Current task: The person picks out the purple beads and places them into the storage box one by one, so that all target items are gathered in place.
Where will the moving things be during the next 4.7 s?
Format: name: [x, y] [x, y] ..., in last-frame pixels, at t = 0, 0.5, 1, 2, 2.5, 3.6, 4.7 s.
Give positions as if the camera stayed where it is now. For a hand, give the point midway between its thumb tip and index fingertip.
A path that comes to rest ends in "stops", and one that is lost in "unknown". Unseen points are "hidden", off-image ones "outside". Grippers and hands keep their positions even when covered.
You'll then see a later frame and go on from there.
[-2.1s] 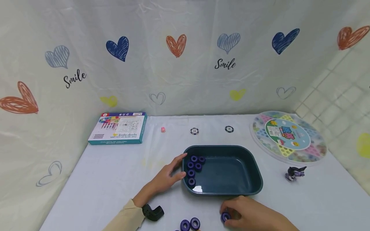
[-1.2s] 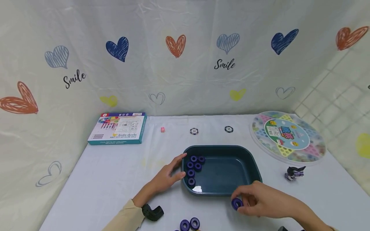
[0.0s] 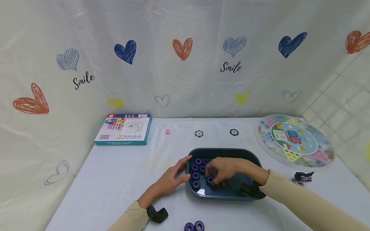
purple ring bead: [199, 226] [199, 226] [199, 226] [199, 226] [204, 223] [227, 225] [218, 165]
right hand: [215, 182] [214, 179] [213, 176] [201, 229] [206, 228] [231, 230] [222, 168]

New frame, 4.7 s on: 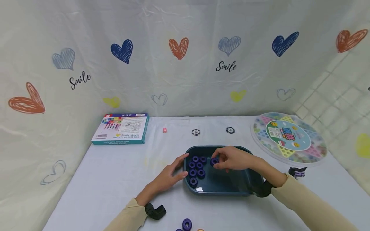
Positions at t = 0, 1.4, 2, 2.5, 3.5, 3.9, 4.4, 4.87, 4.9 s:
purple ring bead: [187, 225] [187, 225] [187, 225] [187, 226] [203, 216] [216, 221] [220, 221] stops
right hand: [218, 165] [218, 162] [207, 179] [190, 229] [205, 223] [217, 226] [223, 225] [225, 224] [225, 222]

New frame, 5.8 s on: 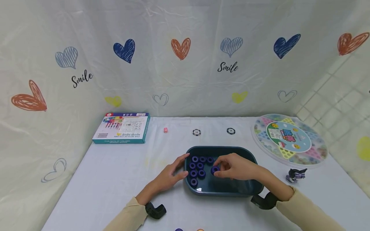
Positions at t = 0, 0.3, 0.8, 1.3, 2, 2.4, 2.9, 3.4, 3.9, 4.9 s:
purple ring bead: [215, 170] [215, 161] [210, 163] [209, 167] stops
purple ring bead: [179, 230] [179, 230] [179, 230] [179, 230] [179, 230] [179, 230] [179, 230] [179, 230] outside [184, 222]
right hand: [220, 173] [217, 165] [214, 166] [213, 169] [215, 166] [217, 168] [206, 191] [194, 211] outside [186, 226]

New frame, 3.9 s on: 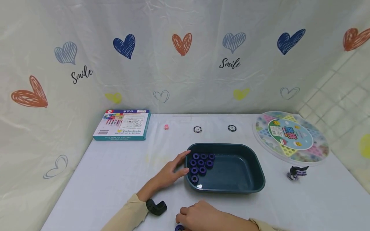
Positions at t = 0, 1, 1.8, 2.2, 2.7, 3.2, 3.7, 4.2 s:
purple ring bead: [180, 228] [185, 219] [202, 213] [208, 216] [212, 215] [215, 189] [217, 171] [219, 164]
right hand: [186, 230] [187, 223] [205, 219] [212, 221] [216, 219] [220, 193] [221, 174] [223, 166]

